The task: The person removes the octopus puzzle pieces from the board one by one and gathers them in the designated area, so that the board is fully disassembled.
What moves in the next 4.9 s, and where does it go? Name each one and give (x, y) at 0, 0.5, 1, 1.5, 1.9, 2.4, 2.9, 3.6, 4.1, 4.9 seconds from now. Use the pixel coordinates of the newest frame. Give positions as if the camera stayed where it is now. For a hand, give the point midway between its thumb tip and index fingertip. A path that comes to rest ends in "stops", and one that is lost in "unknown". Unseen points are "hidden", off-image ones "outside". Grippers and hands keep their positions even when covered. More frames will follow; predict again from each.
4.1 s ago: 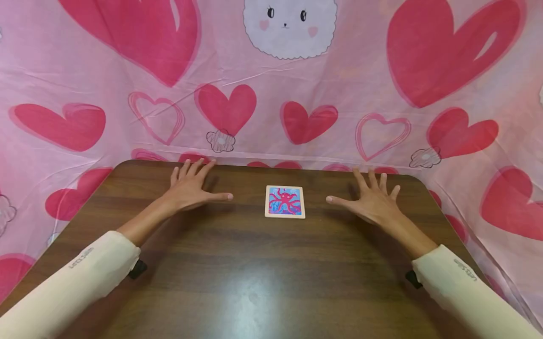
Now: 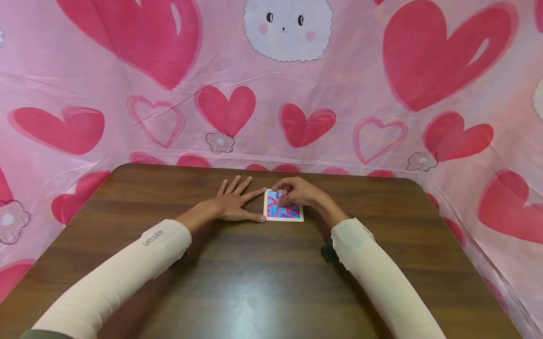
light blue corner puzzle piece: (272, 195) (274, 194) (275, 191) (276, 191) (277, 191) (283, 192) (299, 194) (314, 195) stops
right hand: (275, 198) (275, 196) (277, 192) (279, 191) (281, 190) (286, 191) (302, 190) (316, 190) stops

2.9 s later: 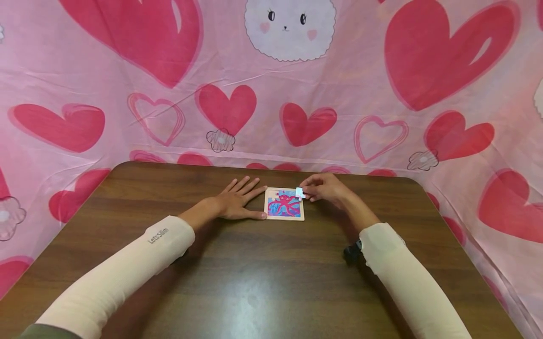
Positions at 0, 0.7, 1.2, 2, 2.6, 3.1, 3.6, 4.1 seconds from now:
light blue corner puzzle piece: (300, 193) (314, 194) (315, 194) (315, 196) (315, 196) hidden hidden hidden
right hand: (302, 189) (316, 189) (318, 190) (318, 189) (307, 189) (292, 193) (282, 197) (280, 199)

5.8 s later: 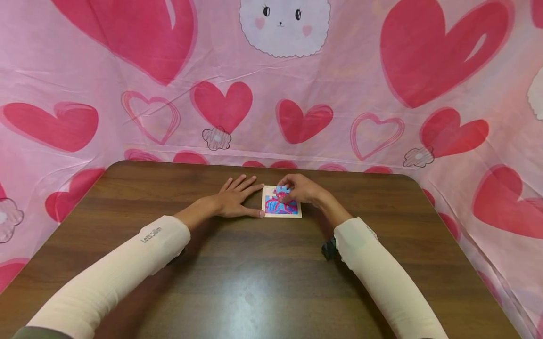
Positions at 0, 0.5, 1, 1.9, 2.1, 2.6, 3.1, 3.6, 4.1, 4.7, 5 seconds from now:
blue and red octopus head puzzle piece: (283, 190) (282, 190) (284, 190) (285, 190) (286, 190) (292, 185) (310, 185) (324, 187) (326, 190) stops
right hand: (278, 194) (281, 193) (280, 196) (279, 193) (283, 192) (293, 185) (313, 183) (329, 185) stops

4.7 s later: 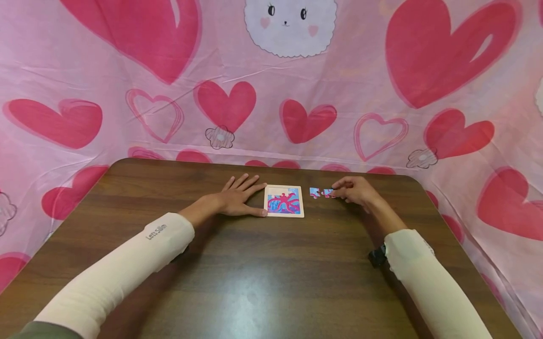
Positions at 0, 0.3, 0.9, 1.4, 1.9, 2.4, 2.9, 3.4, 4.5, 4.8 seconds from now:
right hand: (333, 191) (333, 188) (312, 189) (293, 199) (290, 201) (290, 200) (290, 200) stops

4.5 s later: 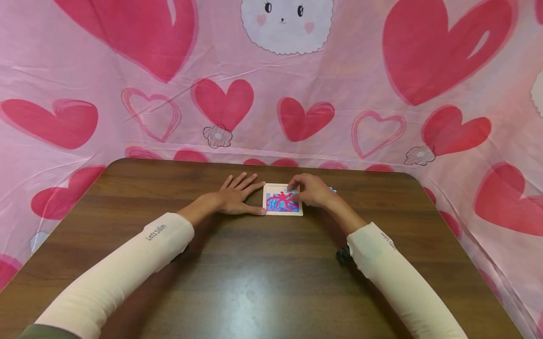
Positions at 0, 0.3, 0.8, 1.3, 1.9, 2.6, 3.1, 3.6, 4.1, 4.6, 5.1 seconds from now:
blue corner puzzle piece: (294, 190) (291, 189) (296, 188) (314, 183) (334, 185) (341, 191) stops
right hand: (290, 196) (288, 194) (295, 187) (314, 181) (336, 182) (344, 187) (344, 188) (343, 184) (321, 183) (298, 190) (282, 196)

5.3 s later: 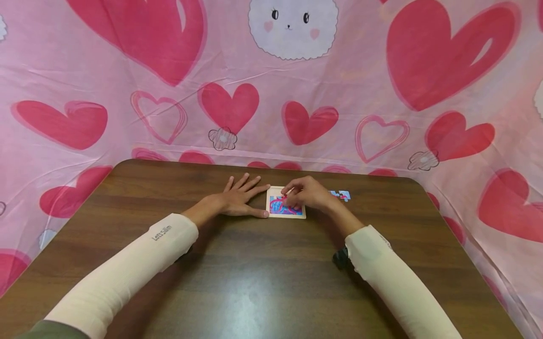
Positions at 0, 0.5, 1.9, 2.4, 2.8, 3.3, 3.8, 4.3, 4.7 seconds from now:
blue and red tentacle puzzle piece: (275, 201) (275, 201) (276, 200) (276, 199) (277, 197) (280, 198) (285, 198) (299, 199) (314, 201)
right hand: (282, 200) (280, 201) (278, 203) (279, 198) (279, 197) (283, 197) (288, 198) (303, 198) (320, 199)

